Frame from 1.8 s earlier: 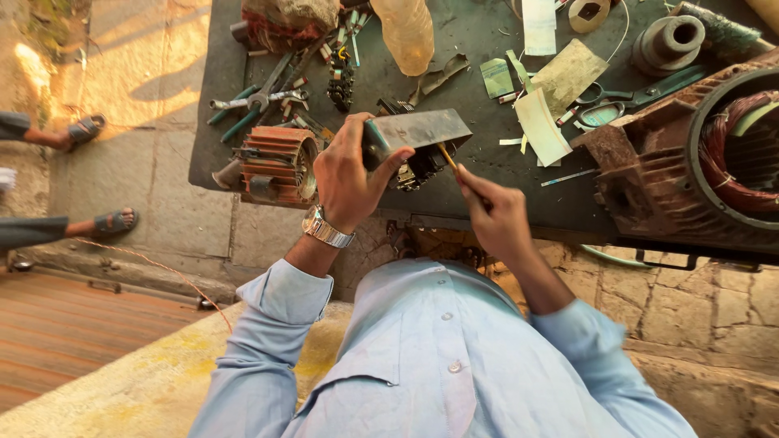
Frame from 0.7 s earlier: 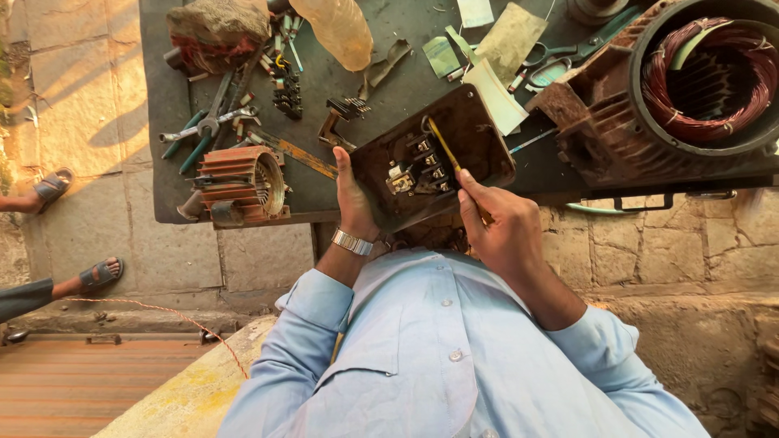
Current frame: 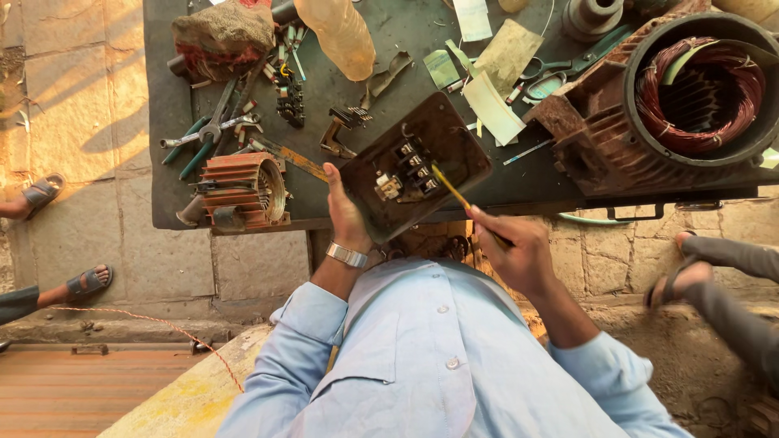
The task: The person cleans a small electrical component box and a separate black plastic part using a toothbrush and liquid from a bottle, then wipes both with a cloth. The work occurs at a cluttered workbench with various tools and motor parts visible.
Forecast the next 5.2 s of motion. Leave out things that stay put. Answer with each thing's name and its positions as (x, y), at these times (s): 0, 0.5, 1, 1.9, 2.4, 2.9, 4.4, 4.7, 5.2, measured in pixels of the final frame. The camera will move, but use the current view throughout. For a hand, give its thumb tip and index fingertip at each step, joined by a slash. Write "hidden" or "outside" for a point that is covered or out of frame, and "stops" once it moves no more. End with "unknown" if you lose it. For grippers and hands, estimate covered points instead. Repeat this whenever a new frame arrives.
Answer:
open metal electrical switch box: (411, 167) (418, 172) (414, 179) (411, 172) (409, 176) (405, 170) (423, 163) (439, 171) (426, 160)
yellow and pink toothbrush: (465, 204) (465, 201) (449, 189) (445, 186) (450, 187) (449, 187) (453, 206) (503, 205) (567, 169)
left hand: (324, 167)/(366, 163) (329, 168)/(370, 170) (327, 170)/(366, 171) (324, 165)/(366, 165) (318, 165)/(343, 183) (314, 167)/(348, 170) (348, 170)/(361, 171) (365, 174)/(377, 184) (394, 189)/(355, 168)
right hand: (475, 218)/(466, 200) (477, 221)/(471, 205) (466, 218)/(459, 199) (464, 221)/(457, 198) (461, 223)/(458, 197) (460, 221)/(457, 192) (471, 227)/(464, 209) (523, 227)/(515, 211) (554, 205)/(542, 199)

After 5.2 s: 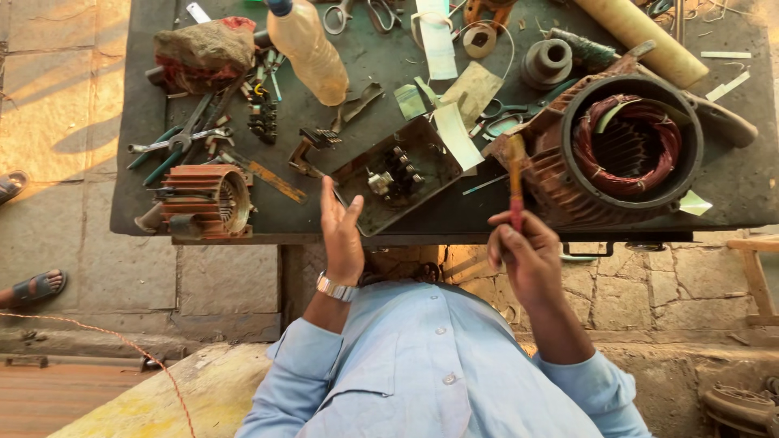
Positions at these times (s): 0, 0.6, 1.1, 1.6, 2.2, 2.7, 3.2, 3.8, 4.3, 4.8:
open metal electrical switch box: (396, 174) (407, 161) (407, 161) (407, 161) (407, 161) (407, 161) (407, 161) (403, 158) (391, 128) (393, 126)
yellow and pink toothbrush: (516, 195) hidden hidden hidden hidden hidden (619, 136) (440, 162) (461, 113) (496, 154)
flat black plastic cover: hidden hidden hidden outside outside outside (230, 16) (310, 185) (362, 165) (449, 130)
left hand: (358, 197)/(325, 174) (238, 84)/(180, 21) outside outside outside unknown
right hand: (502, 227)/(492, 220) (761, 194)/(767, 169) (635, 121)/(635, 105) (620, 106)/(617, 88) (619, 94)/(616, 74) unknown

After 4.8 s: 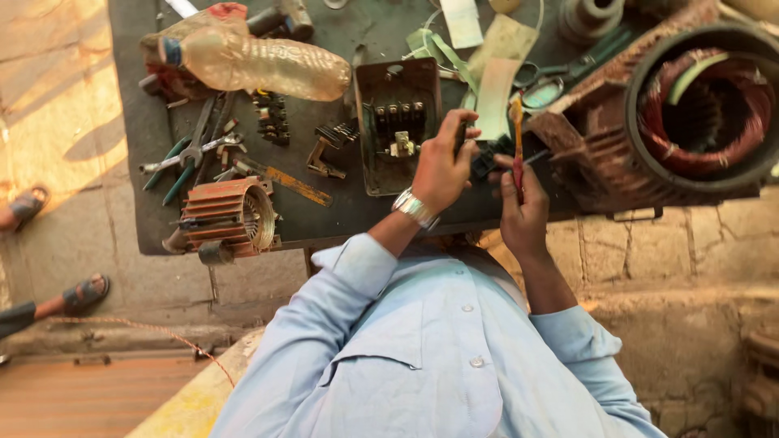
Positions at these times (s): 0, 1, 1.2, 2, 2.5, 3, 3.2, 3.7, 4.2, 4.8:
yellow and pink toothbrush: (517, 153) (384, 146) (277, 82) (300, 50) (314, 31) (318, 32) (338, 37) (388, 183) (420, 154) (418, 202)
plastic bottle with blue cap: (259, 64) (259, 64) (259, 64) (274, 61) (283, 59) (278, 67) (283, 61) stops
flat black plastic cover: (461, 136) (314, 223) (278, 255) (269, 233) (313, 220) (317, 231) (314, 234) (356, 200) (388, 171) (397, 169)
left hand: (476, 140)/(474, 116) (278, 196)/(320, 191) (245, 231)/(278, 219) (239, 215)/(261, 205) (290, 209)/(302, 190) (284, 222)/(303, 198) (275, 224)/(295, 203) (301, 175)/(348, 159) (334, 146)/(392, 133) (343, 139)/(402, 128)
right hand: (505, 172)/(499, 158) (388, 163)/(377, 158) (281, 108)/(281, 101) unknown

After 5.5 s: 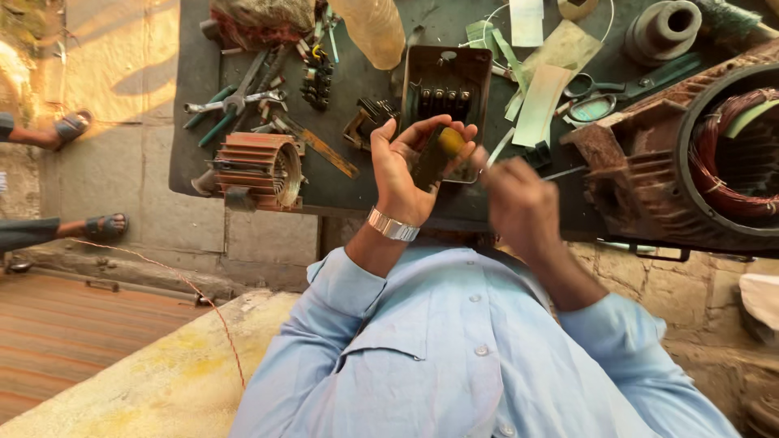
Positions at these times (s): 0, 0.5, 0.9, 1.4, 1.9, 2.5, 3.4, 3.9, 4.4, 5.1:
yellow and pink toothbrush: (482, 165) (484, 164) (478, 175) (489, 164) (448, 200) (515, 166) (462, 208) (455, 201) (462, 193) (447, 213)
flat black plastic cover: (435, 158) (430, 159) (427, 168) (438, 163) (442, 166) (490, 198) (443, 172) (446, 174) (446, 168) (431, 163)
left hand: (386, 130)/(444, 127) (381, 132)/(436, 123) (382, 133)/(443, 129) (395, 132)/(453, 128) (392, 132)/(454, 132) (505, 211)/(502, 160) (373, 141)/(451, 128) (377, 142)/(447, 118) (376, 137)/(439, 112) (359, 142)/(417, 112)
right hand: (488, 200)/(468, 179) (487, 192)/(471, 168) (498, 187)/(483, 161) (490, 185)/(487, 156) (476, 198)/(456, 171) (493, 182)/(491, 180) (471, 206)/(472, 211) (459, 204)/(463, 207) (462, 193)/(470, 198) (459, 208)/(469, 213)

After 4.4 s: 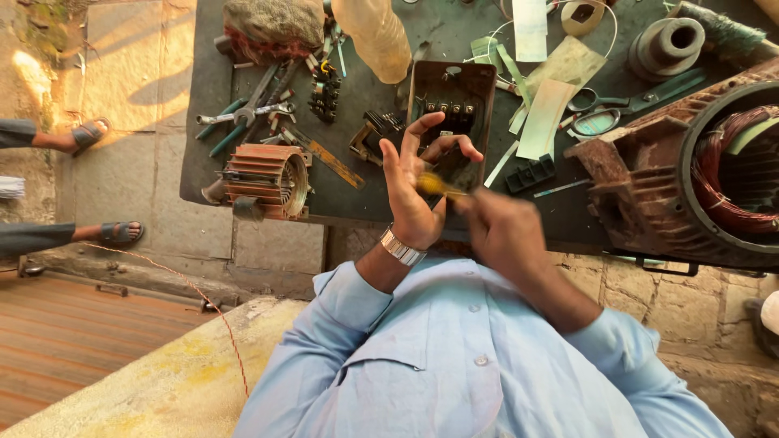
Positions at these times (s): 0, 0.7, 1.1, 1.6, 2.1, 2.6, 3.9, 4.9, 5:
yellow and pink toothbrush: (463, 196) (448, 215) (481, 179) (474, 179) (480, 180) (515, 182) (440, 196) (597, 196) (598, 195)
flat black plastic cover: (447, 170) (431, 163) (424, 170) (416, 167) (423, 170) (447, 183) (427, 167) (504, 140) (504, 140)
left hand: (377, 138)/(440, 114) (360, 142)/(419, 114) (354, 142)/(425, 118) (354, 149)/(423, 132) (359, 157)/(432, 139) (389, 178)/(459, 154) (371, 130)/(431, 126) (545, 175)/(556, 152) (544, 178)/(556, 150)
right hand: (462, 195)/(470, 201) (459, 211)/(470, 216) (469, 201)/(474, 203) (460, 204)/(466, 209) (470, 206)/(479, 213) (504, 205)/(510, 212) (446, 198)/(447, 202) (586, 208)/(590, 181) (589, 207)/(591, 179)

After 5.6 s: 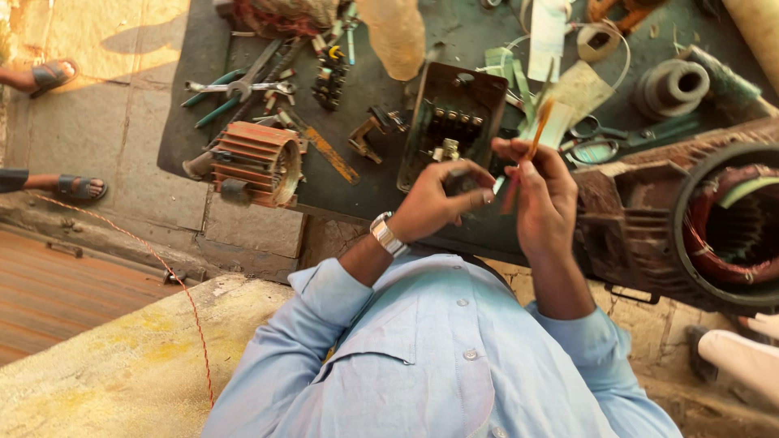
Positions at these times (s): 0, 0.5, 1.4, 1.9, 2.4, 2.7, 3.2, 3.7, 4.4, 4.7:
yellow and pink toothbrush: (527, 158) (360, 148) (367, 160) (367, 160) (367, 163) (364, 166) (344, 164) (305, 155) (342, 145) (386, 158)
plastic bottle with blue cap: (392, 33) (392, 33) (514, 62) (498, 63) (495, 60) (479, 62) (400, 40) (340, 24) (320, 15) (320, 15)
ribbed black plastic block: (463, 185) (330, 185) (349, 178) (349, 174) (348, 177) (346, 179) (327, 182) (292, 173) (328, 172) (378, 186)
left hand: (486, 194)/(486, 187) (367, 194)/(365, 190) (358, 215)/(392, 174) (354, 206)/(394, 174) (356, 209)/(395, 173) (350, 212)/(394, 175) (339, 212)/(370, 171) (307, 196)/(332, 157) (347, 188)/(361, 148) (399, 203)/(400, 190)
right hand: (530, 165)/(518, 143) (376, 59)/outside (519, 79)/(469, 50) (507, 80)/(463, 55) (514, 77)/(464, 58) (492, 86)/(455, 55) unknown

